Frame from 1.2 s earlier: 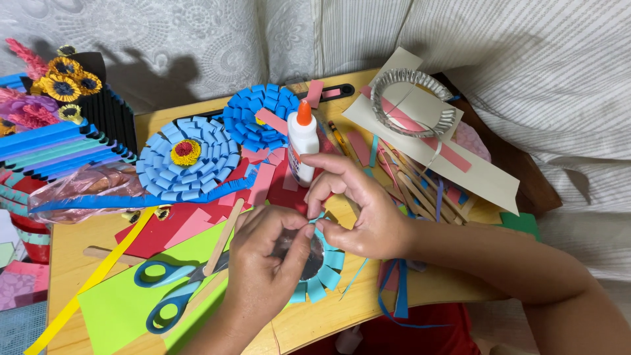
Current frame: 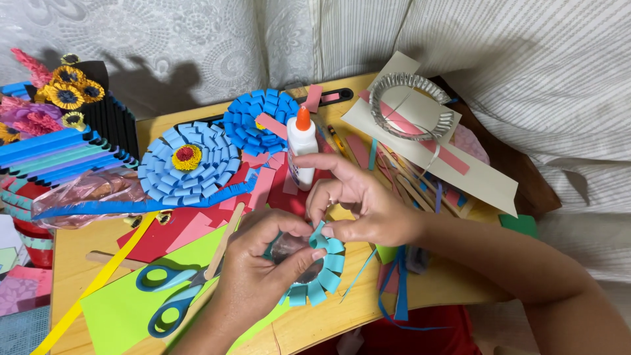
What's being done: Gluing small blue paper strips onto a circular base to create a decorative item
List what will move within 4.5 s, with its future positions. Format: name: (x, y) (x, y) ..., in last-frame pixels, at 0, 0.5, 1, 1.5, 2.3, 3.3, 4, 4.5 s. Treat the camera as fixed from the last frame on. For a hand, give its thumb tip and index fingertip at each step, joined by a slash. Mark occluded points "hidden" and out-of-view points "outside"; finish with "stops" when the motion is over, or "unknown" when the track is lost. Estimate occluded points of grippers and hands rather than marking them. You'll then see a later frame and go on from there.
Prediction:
small turquoise paper strip: (317, 231) (317, 232) (315, 234) (314, 231) (312, 225) (311, 219) (278, 219) (276, 217)
left hand: (321, 252)/(308, 235) (322, 252)/(311, 240) (322, 251)/(308, 240) (308, 243)/(312, 227) (300, 233)/(300, 234) (296, 234)/(301, 211) (274, 215)/(278, 204) (275, 220)/(279, 190)
right hand: (323, 232)/(297, 165) (321, 234)/(297, 166) (318, 237)/(297, 166) (325, 235)/(317, 234) (319, 224)/(314, 163) (317, 248)/(330, 287) (316, 210)/(293, 213) (315, 232)/(308, 224)

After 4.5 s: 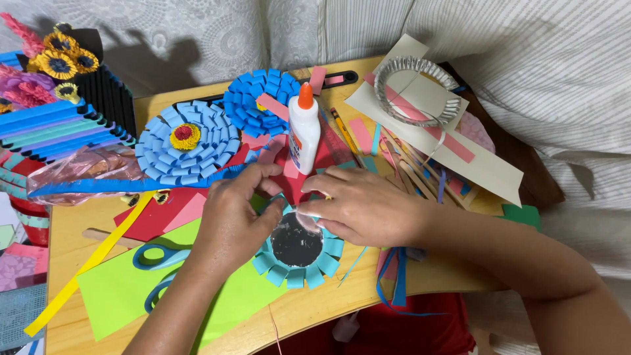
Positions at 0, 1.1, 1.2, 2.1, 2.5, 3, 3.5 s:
left hand: (279, 205)/(284, 175) (279, 204)/(283, 172) (279, 204)/(284, 173) (260, 205)/(268, 192) (271, 216)/(262, 195) (273, 216)/(264, 185) (279, 217)/(260, 192)
right hand: (319, 218)/(312, 210) (310, 230)/(296, 218) stops

